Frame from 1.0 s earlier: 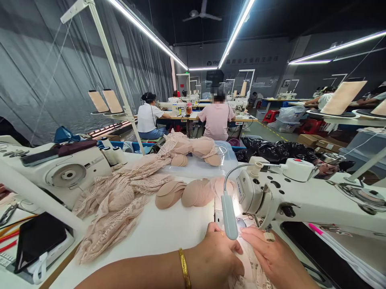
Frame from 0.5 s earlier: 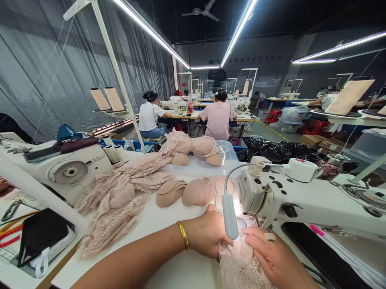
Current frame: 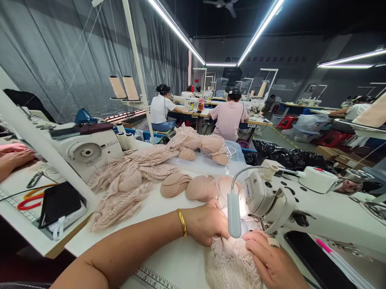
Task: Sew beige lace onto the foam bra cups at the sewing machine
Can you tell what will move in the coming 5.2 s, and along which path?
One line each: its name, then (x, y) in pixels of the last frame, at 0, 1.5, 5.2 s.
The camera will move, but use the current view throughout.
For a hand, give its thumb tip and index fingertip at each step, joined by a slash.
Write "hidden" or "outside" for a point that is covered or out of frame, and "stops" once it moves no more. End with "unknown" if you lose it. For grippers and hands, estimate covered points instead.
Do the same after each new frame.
beige lace cup panel: (232, 258) (236, 236) (238, 239)
right hand: (254, 249)/(245, 254) (249, 243)/(240, 238) (250, 249)/(243, 245)

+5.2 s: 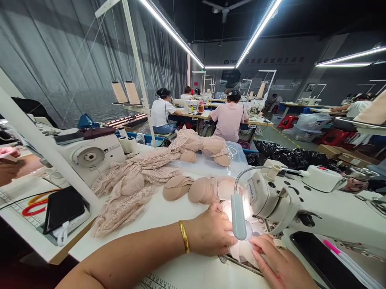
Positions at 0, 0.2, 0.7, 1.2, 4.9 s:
beige lace cup panel: (242, 241) (242, 239) (233, 221) (229, 207) (198, 271)
left hand: (227, 244)/(224, 241) (232, 251)/(225, 247) (233, 244)/(224, 242) (226, 200)/(228, 200) outside/(215, 282)
right hand: (256, 251)/(249, 248) (252, 257)/(244, 259) (252, 249)/(240, 244) (251, 245)/(241, 232) unknown

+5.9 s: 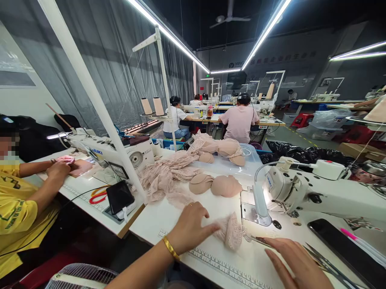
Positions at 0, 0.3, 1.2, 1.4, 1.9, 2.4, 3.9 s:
beige lace cup panel: (230, 231) (226, 230) (223, 233) (226, 235) (227, 235) (237, 237) (232, 209)
beige foam bra cup: (226, 186) (226, 186) (226, 186) (229, 185) (218, 181) (231, 252) (254, 217)
left hand: (216, 224)/(208, 219) (220, 224)/(225, 228) (218, 199)/(217, 194) (226, 193)/(225, 180) (209, 177)/(211, 178) (226, 238)/(226, 222) (251, 225)/(248, 227)
right hand: (271, 257)/(266, 245) (237, 236)/(229, 217) (245, 229)/(244, 243) (241, 217)/(244, 231) (244, 218)/(243, 229) (242, 228)/(242, 234) (272, 232)/(257, 226)

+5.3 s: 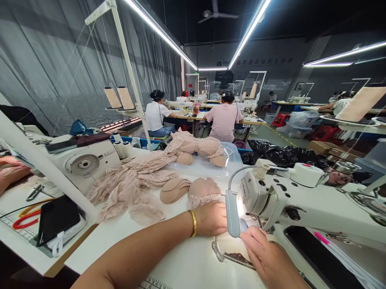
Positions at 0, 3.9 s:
beige lace cup panel: (212, 206) outside
beige foam bra cup: (222, 212) outside
left hand: (230, 228)/(226, 229) outside

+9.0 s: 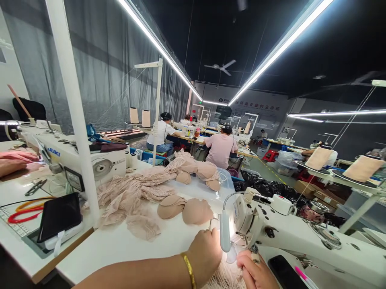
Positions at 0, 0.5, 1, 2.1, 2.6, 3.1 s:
beige lace cup panel: (228, 269) (228, 273) (228, 278) (233, 287) stops
beige foam bra cup: (226, 250) (225, 252) (225, 254) (228, 261) stops
left hand: (225, 256)/(227, 260) outside (234, 265)/(224, 261) (235, 272)/(242, 275) (231, 272)/(230, 281) (235, 271)/(232, 274)

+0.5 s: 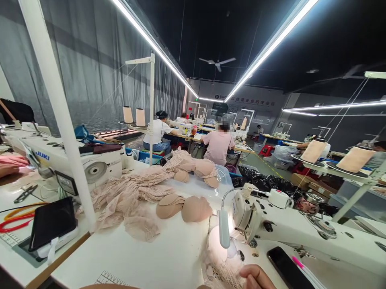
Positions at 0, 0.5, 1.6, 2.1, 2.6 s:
beige lace cup panel: (228, 269) (228, 274) (233, 283) stops
beige foam bra cup: (225, 248) (225, 250) (227, 257) stops
metal thread snips: hidden hidden outside outside (265, 288)
left hand: outside (234, 261)/(223, 257) (234, 268)/(242, 271) (231, 268)/(230, 277) (235, 267)/(232, 270)

